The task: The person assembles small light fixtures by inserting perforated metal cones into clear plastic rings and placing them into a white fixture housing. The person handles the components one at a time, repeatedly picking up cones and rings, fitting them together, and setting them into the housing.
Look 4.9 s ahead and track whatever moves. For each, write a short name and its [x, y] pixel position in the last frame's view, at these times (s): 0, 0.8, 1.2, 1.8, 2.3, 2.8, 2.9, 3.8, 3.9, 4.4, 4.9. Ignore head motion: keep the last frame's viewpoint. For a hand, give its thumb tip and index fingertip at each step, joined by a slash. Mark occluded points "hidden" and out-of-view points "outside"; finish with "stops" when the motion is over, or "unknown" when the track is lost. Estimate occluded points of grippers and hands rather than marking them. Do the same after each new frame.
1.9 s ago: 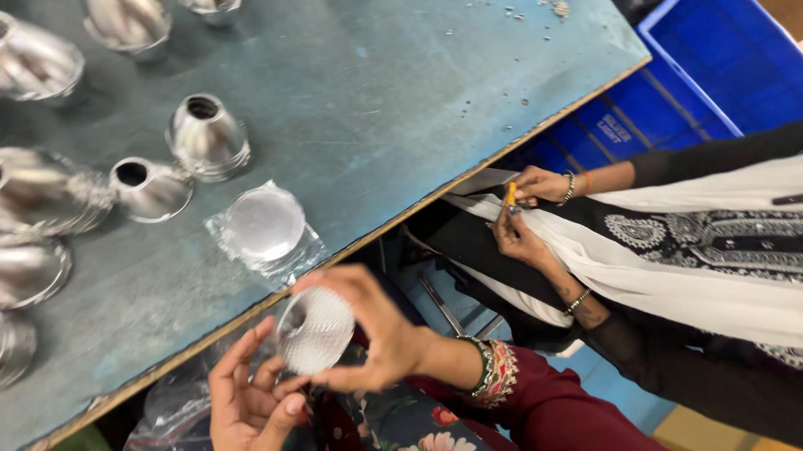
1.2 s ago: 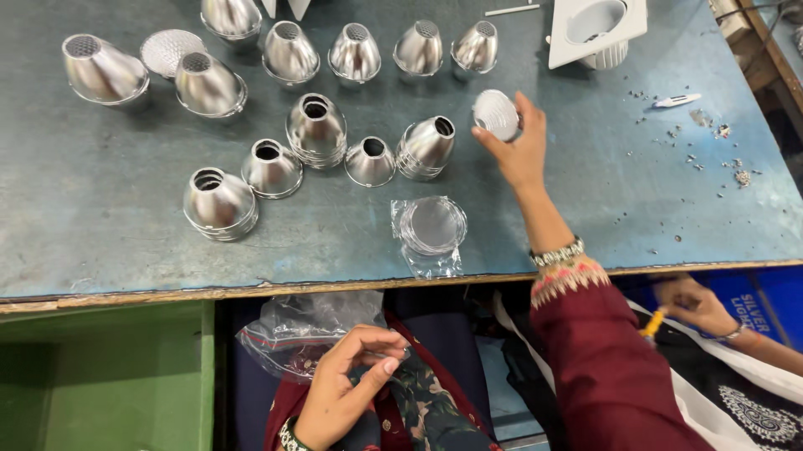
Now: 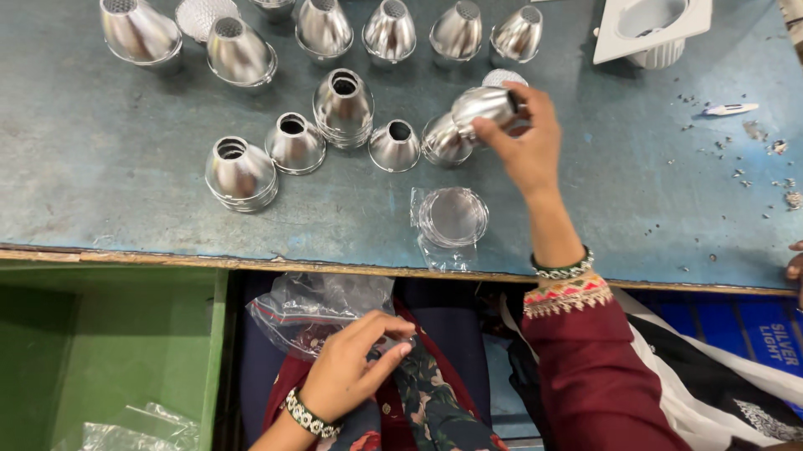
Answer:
silver reflector cone: [489, 109] [489, 130] [479, 140] [542, 210] [546, 211] [563, 213] [562, 213] [554, 216] [548, 217] [480, 266] [461, 284]
clear plastic disc: hidden hidden hidden hidden hidden hidden hidden [470, 219] [467, 232] [434, 274] [438, 286]
left hand: [406, 346]/[408, 327] [480, 177]/[478, 89] [476, 183]/[474, 108] [463, 157]/[446, 103] [488, 166]/[485, 87] [466, 258]/[480, 182] [467, 256]/[481, 183] [479, 258]/[492, 183] [477, 275]/[485, 201] [440, 315]/[437, 239] [436, 334]/[441, 263]
right hand: [476, 125]/[506, 86] [489, 145]/[507, 104] [501, 149]/[511, 114] [595, 215]/[553, 188] [601, 215]/[559, 192] [613, 217]/[563, 192] [612, 217]/[561, 191] [601, 220]/[561, 197] [589, 227]/[562, 200] [475, 298]/[494, 245] [455, 321]/[479, 272]

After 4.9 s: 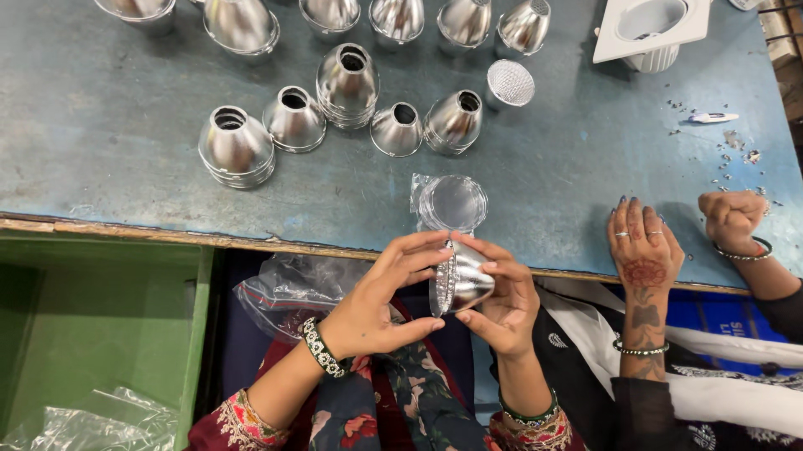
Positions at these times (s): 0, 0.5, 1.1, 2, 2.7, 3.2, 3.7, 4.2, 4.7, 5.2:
silver reflector cone: [463, 277] [458, 280] [438, 288] [433, 294] [421, 302] [444, 302] [440, 303] [441, 311] [433, 312] [446, 324]
clear plastic disc: [442, 278] [438, 282] [426, 287] [424, 292] [424, 303] [446, 314] [443, 315] [442, 320] [436, 320] [451, 327]
left hand: [438, 328]/[449, 255] [439, 331]/[450, 262] [425, 331]/[428, 259] [425, 334]/[432, 270] [426, 339]/[436, 281] [429, 325]/[432, 271] [423, 328]/[431, 280] [433, 322]/[436, 280] [433, 327]/[440, 285] [419, 298]/[434, 282]
right hand: [457, 315]/[485, 266] [456, 321]/[481, 269] [444, 320]/[458, 261] [497, 290]/[502, 281] [415, 311]/[423, 268] [438, 320]/[448, 275] [435, 324]/[443, 300] [466, 319]/[474, 304] [442, 321]/[446, 304] [454, 316]/[459, 299]

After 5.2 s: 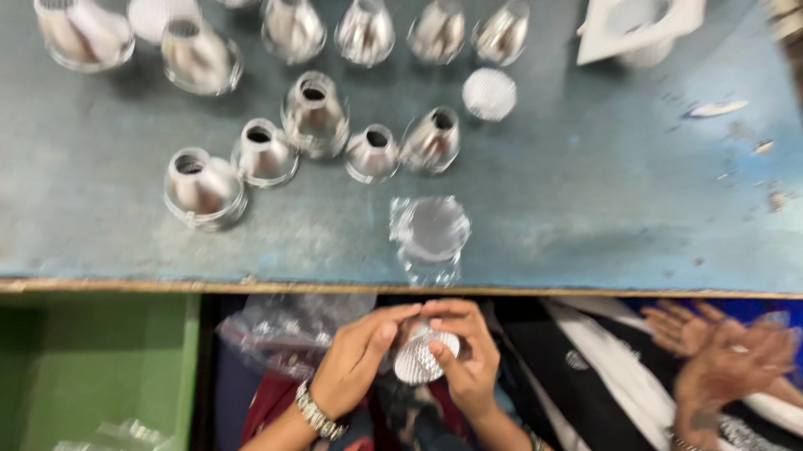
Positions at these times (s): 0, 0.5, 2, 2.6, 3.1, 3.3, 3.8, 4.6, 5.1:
silver reflector cone: [424, 352] [431, 343] [175, 10] stops
clear plastic disc: hidden hidden hidden hidden hidden hidden [458, 212] [469, 223] [477, 231]
left hand: [391, 329]/[409, 310] [408, 371]/[410, 313] [159, 19]/outside outside [461, 241]/[480, 175] [466, 238]/[483, 185] [413, 224]/[427, 186] [366, 265]/[386, 234] [397, 253]/[394, 198]
right hand: [429, 345]/[434, 326] [441, 330]/[438, 310] [506, 226]/[501, 223] [517, 222]/[507, 226] [507, 228]/[514, 229] [551, 210]/[553, 190] [480, 215]/[478, 186] [396, 311]/[400, 241] [460, 275]/[495, 190]

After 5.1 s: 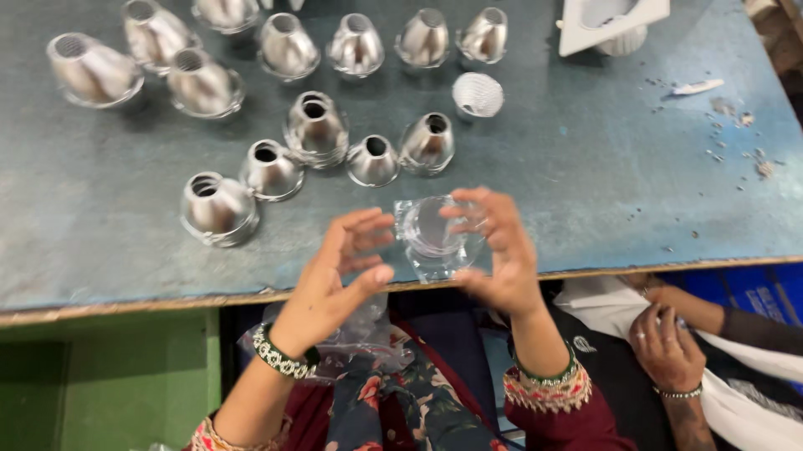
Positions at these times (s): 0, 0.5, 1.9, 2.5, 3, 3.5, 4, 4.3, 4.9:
silver reflector cone: [428, 140] [420, 148] [334, 272] [359, 278] [402, 291] [366, 309] [368, 321] [400, 312] [406, 316]
clear plastic disc: [465, 236] [541, 198] [368, 267] [414, 257] [463, 273] [435, 267] [416, 297] [417, 313] [420, 315]
left hand: [387, 269]/[380, 212] [436, 176]/[426, 106] [350, 325]/[318, 250] [380, 333]/[346, 267] [418, 345]/[410, 296] [344, 364]/[337, 280] [380, 370]/[353, 287] [408, 360]/[404, 301] [418, 362]/[416, 304]
right hand: [454, 282]/[480, 191] [582, 206]/[538, 173] [370, 304]/[364, 211] [464, 241]/[416, 201] [505, 285]/[470, 230] [466, 264]/[434, 227] [451, 309]/[424, 257] [452, 309]/[418, 263] [451, 310]/[414, 271]

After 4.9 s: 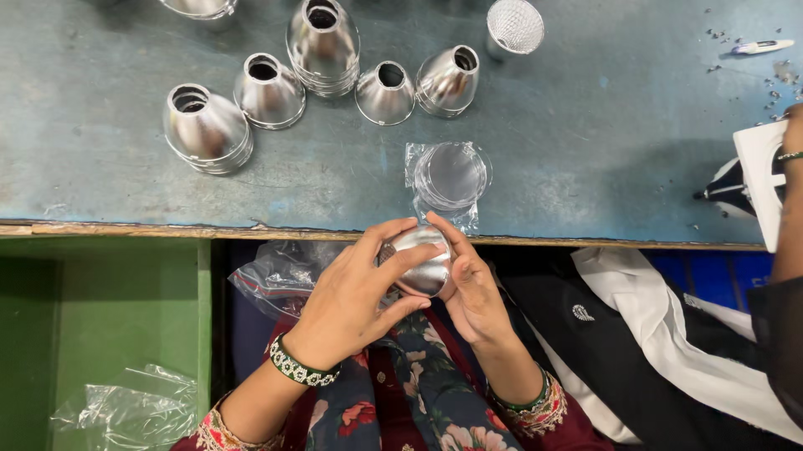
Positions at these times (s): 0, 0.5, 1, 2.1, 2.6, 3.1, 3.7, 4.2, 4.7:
silver reflector cone: [418, 261] [419, 261] [422, 273] [410, 283] [405, 287] [395, 288] [400, 278] [401, 280] [391, 263]
clear plastic disc: [434, 261] [433, 262] [440, 272] [425, 287] [418, 291] [399, 290] [405, 293] [406, 294] [391, 262]
left hand: [426, 307]/[434, 247] [428, 307]/[435, 246] [426, 319]/[428, 260] [406, 312]/[418, 253] [414, 317]/[410, 257] [384, 296]/[393, 251] [400, 310]/[390, 273] [401, 310]/[390, 275] [370, 276]/[374, 240]
right hand: [469, 260]/[431, 217] [465, 264]/[432, 220] [433, 308]/[445, 242] [399, 330]/[427, 275] [399, 311]/[421, 284] [408, 326]/[434, 246] [401, 295]/[408, 272] [403, 297]/[411, 278] [423, 289]/[433, 235]

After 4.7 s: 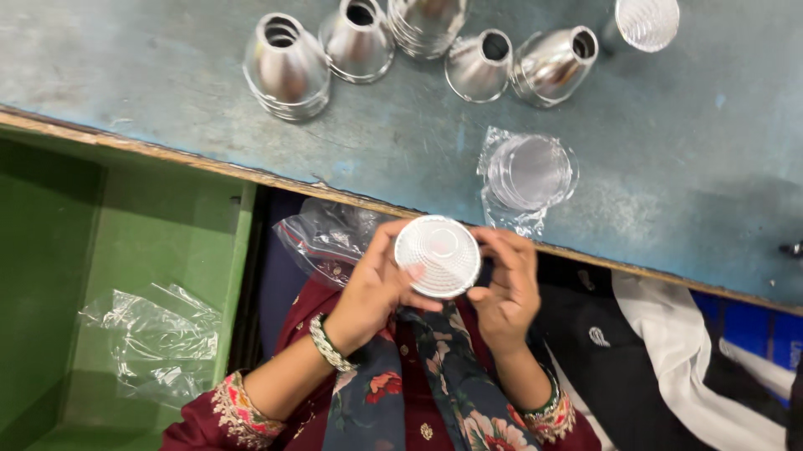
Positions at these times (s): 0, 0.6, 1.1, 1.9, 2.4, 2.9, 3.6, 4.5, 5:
silver reflector cone: [437, 257] [405, 228] [453, 264] [448, 284] [454, 295] [455, 300] [667, 111] [638, 8] [638, 8]
clear plastic disc: [437, 256] [420, 217] [454, 280] [453, 288] [455, 299] [457, 303] [663, 111] hidden hidden
left hand: [412, 266]/[420, 228] [374, 221]/[417, 248] [443, 297]/[453, 250] [431, 302]/[436, 237] [519, 376]/[534, 330] [533, 354]/[543, 324] [441, 343]/[450, 327] [400, 304]/[407, 284] [462, 194]/[449, 146]
right hand: [470, 291]/[488, 236] [473, 278]/[467, 278] [458, 286]/[460, 241] [464, 280]/[449, 249] [464, 292]/[448, 260] [478, 284]/[441, 261] [712, 134]/[709, 102] [605, 98]/[659, 59] [502, 201]/[581, 129]

